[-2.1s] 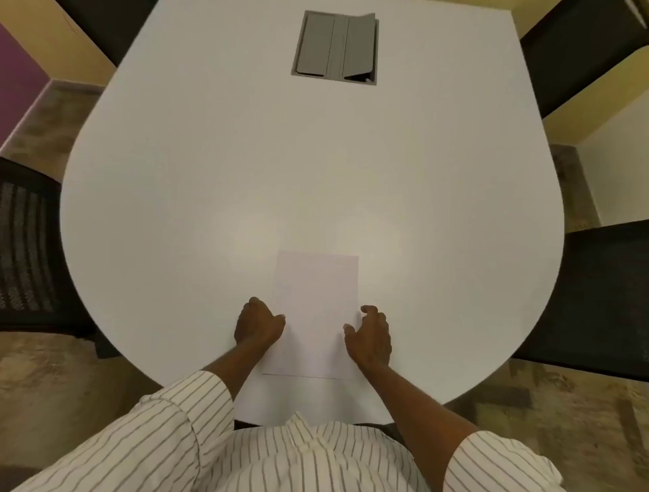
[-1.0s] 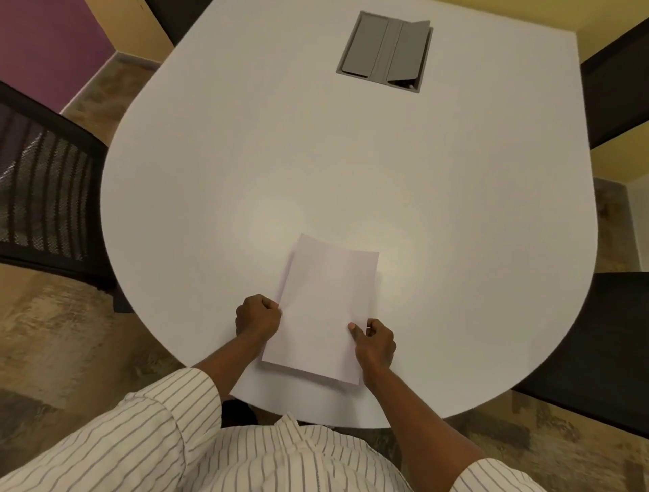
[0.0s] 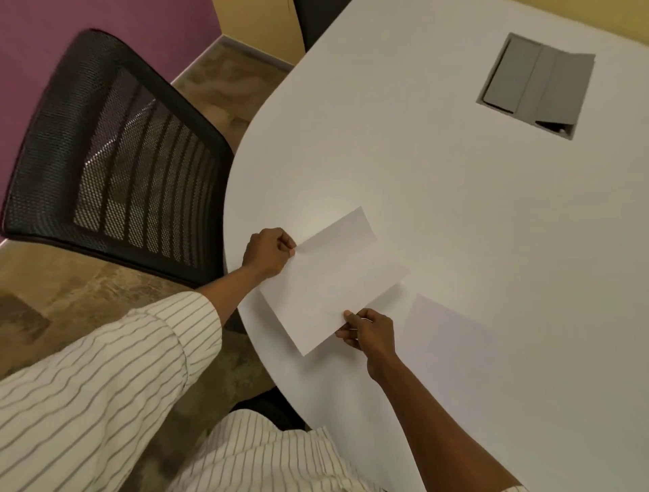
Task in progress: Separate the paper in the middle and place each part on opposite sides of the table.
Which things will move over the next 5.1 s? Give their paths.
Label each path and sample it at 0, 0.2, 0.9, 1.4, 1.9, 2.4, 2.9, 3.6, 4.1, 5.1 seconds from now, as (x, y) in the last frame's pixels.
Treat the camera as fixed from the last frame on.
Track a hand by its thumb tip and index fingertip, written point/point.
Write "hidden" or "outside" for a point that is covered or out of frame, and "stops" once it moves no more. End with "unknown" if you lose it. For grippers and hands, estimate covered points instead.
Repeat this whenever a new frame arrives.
white paper sheet: (333, 280) (321, 258) (314, 226) (309, 220) stops
white paper sheet: (446, 360) (446, 360) (446, 360) (446, 360) (446, 360) (446, 360) (446, 360) (446, 360) (437, 380) (443, 394)
left hand: (288, 253)/(290, 250) (284, 225)/(288, 223) (289, 194)/(291, 189) (285, 195)/(286, 185) (284, 193)/(283, 184) (285, 184)/(287, 181) (353, 265)/(347, 266) (409, 363)/(383, 356) (412, 380)/(394, 376) (409, 379)/(405, 376)
right hand: (347, 315)/(350, 324) (322, 292)/(327, 302) (308, 257)/(311, 265) (305, 257)/(303, 259) (301, 252)/(302, 262) (324, 253)/(324, 267) (417, 323)/(418, 330) (472, 401)/(498, 403) (469, 405)/(489, 404) (478, 414)/(495, 414)

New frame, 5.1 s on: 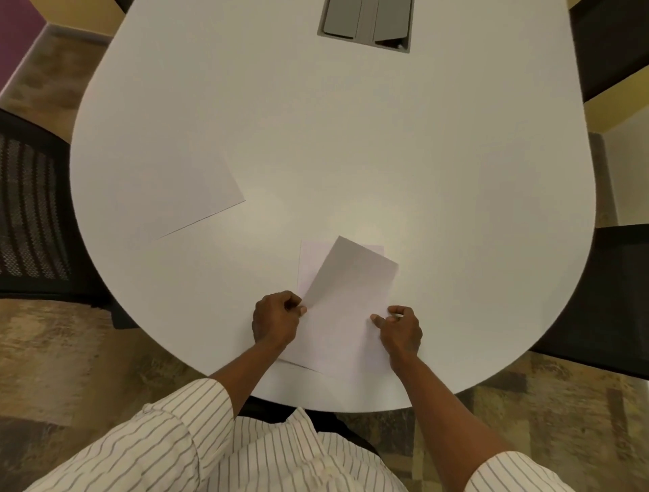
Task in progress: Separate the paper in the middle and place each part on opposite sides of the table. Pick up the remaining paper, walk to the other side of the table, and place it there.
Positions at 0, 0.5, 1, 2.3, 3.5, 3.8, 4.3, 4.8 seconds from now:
white paper sheet: (343, 309) (350, 309) (390, 302) (500, 238) (494, 242) (504, 242) stops
left hand: (303, 307)/(300, 306) (308, 311)/(303, 309) (346, 300)/(342, 301) (493, 264)/(490, 267) (499, 275)/(482, 279) (449, 285)/(436, 276) (344, 296)/(331, 302) (310, 309)/(279, 307)
right hand: (373, 315)/(389, 310) (387, 316)/(396, 313) (434, 303)/(442, 301) (528, 213)/(528, 210) (530, 215)/(525, 207) (501, 234)/(501, 219) (414, 290)/(413, 277) (384, 310)/(394, 307)

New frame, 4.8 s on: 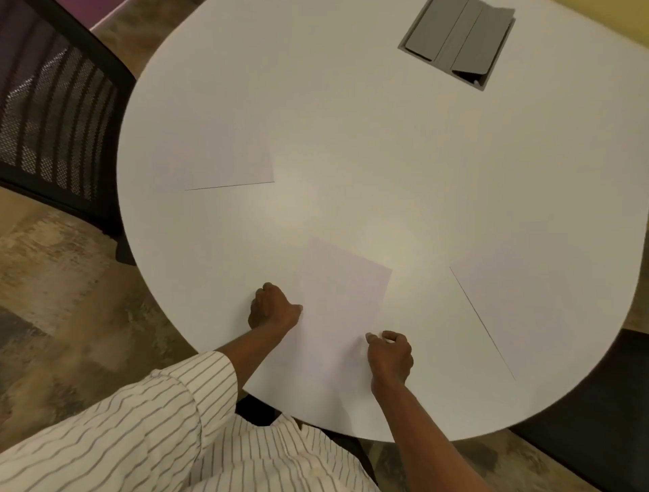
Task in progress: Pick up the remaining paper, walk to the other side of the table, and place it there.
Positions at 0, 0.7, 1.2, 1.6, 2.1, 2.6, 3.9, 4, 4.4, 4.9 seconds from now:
white paper sheet: (333, 314) (324, 314) (317, 306) (320, 329) (279, 332) (135, 357) outside outside outside outside
left hand: (299, 307)/(270, 294) (285, 314)/(278, 311) (277, 310)/(271, 303) (280, 336)/(273, 327) (236, 344)/(230, 352) (79, 398)/(75, 410) outside outside outside outside
right hand: (372, 333)/(383, 334) (352, 340)/(367, 339) (354, 341)/(369, 338) (360, 335)/(363, 338) (328, 326)/(331, 326) (183, 329)/(186, 328) outside outside outside outside

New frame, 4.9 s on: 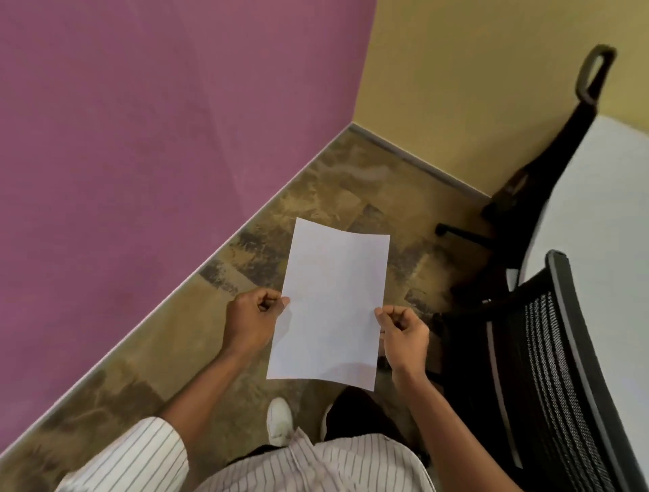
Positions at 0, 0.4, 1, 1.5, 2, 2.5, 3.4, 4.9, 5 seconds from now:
white paper sheet: (332, 304) (369, 233) (457, 181) (549, 173) outside outside (625, 183) stops
left hand: (286, 301)/(284, 305) (330, 223)/(327, 228) (431, 167)/(428, 169) (532, 148)/(526, 150) (640, 133)/(630, 135) outside (631, 169)/(630, 167) (635, 176)/(635, 172) (638, 182)/(637, 179)
right hand: (380, 309)/(379, 311) (413, 245)/(410, 248) (485, 206)/(485, 206) (562, 208)/(561, 210) outside outside (616, 205)/(616, 207) (617, 208)/(614, 209) (622, 208)/(620, 208)

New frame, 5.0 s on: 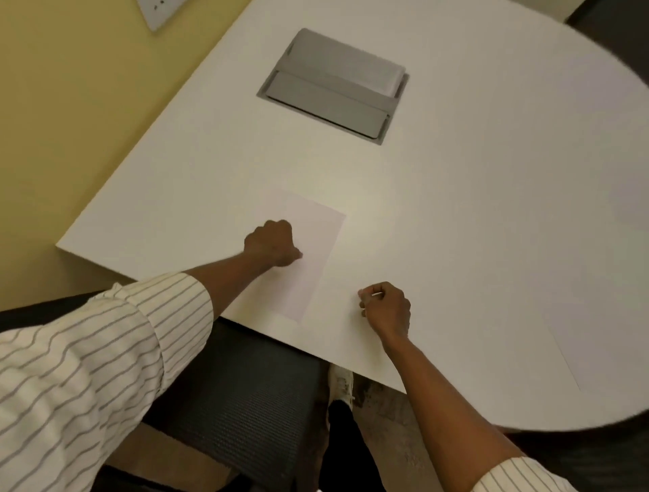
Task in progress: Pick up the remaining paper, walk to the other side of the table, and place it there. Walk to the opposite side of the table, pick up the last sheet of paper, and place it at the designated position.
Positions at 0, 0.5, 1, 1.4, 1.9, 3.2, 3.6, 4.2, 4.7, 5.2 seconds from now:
left hand: (302, 254)/(283, 241) (407, 368)/(390, 347) outside outside outside outside outside outside outside outside
right hand: (361, 290)/(362, 295) (450, 409)/(452, 416) outside outside outside outside outside outside outside outside

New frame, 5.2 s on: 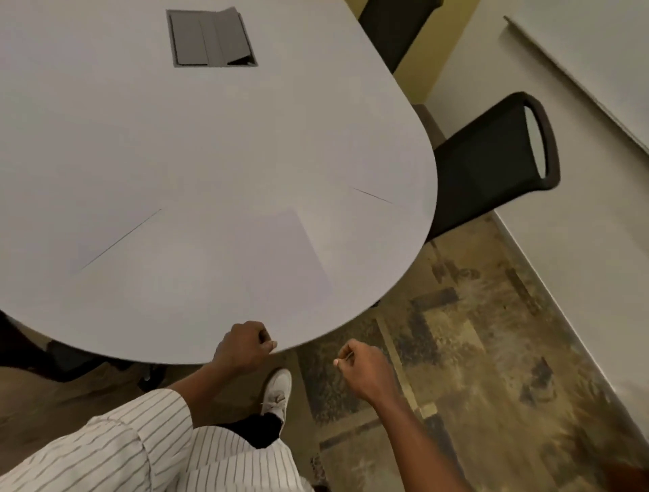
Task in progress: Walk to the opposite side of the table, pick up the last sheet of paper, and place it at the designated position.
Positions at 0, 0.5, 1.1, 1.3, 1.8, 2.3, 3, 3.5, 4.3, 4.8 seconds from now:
white paper sheet: (282, 264) (282, 264) (282, 264) (287, 260) (289, 261) (299, 264) (377, 265) (494, 299) (599, 283) (601, 222)
left hand: (275, 342)/(268, 344) (255, 276)/(242, 280) (258, 260)/(238, 280) (262, 263)/(244, 283) (273, 266)/(263, 270) (277, 271)/(271, 261) (350, 254)/(339, 267) (476, 289)/(467, 289) (584, 261)/(583, 263) (585, 207)/(581, 212)
right hand: (335, 358)/(341, 359) (320, 268)/(323, 267) (310, 242)/(317, 237) (308, 240)/(314, 236) (316, 238)/(319, 240) (323, 239)/(328, 239) (409, 255)/(412, 256) (530, 301)/(535, 306) (637, 296)/(643, 300) (633, 219)/(638, 222)

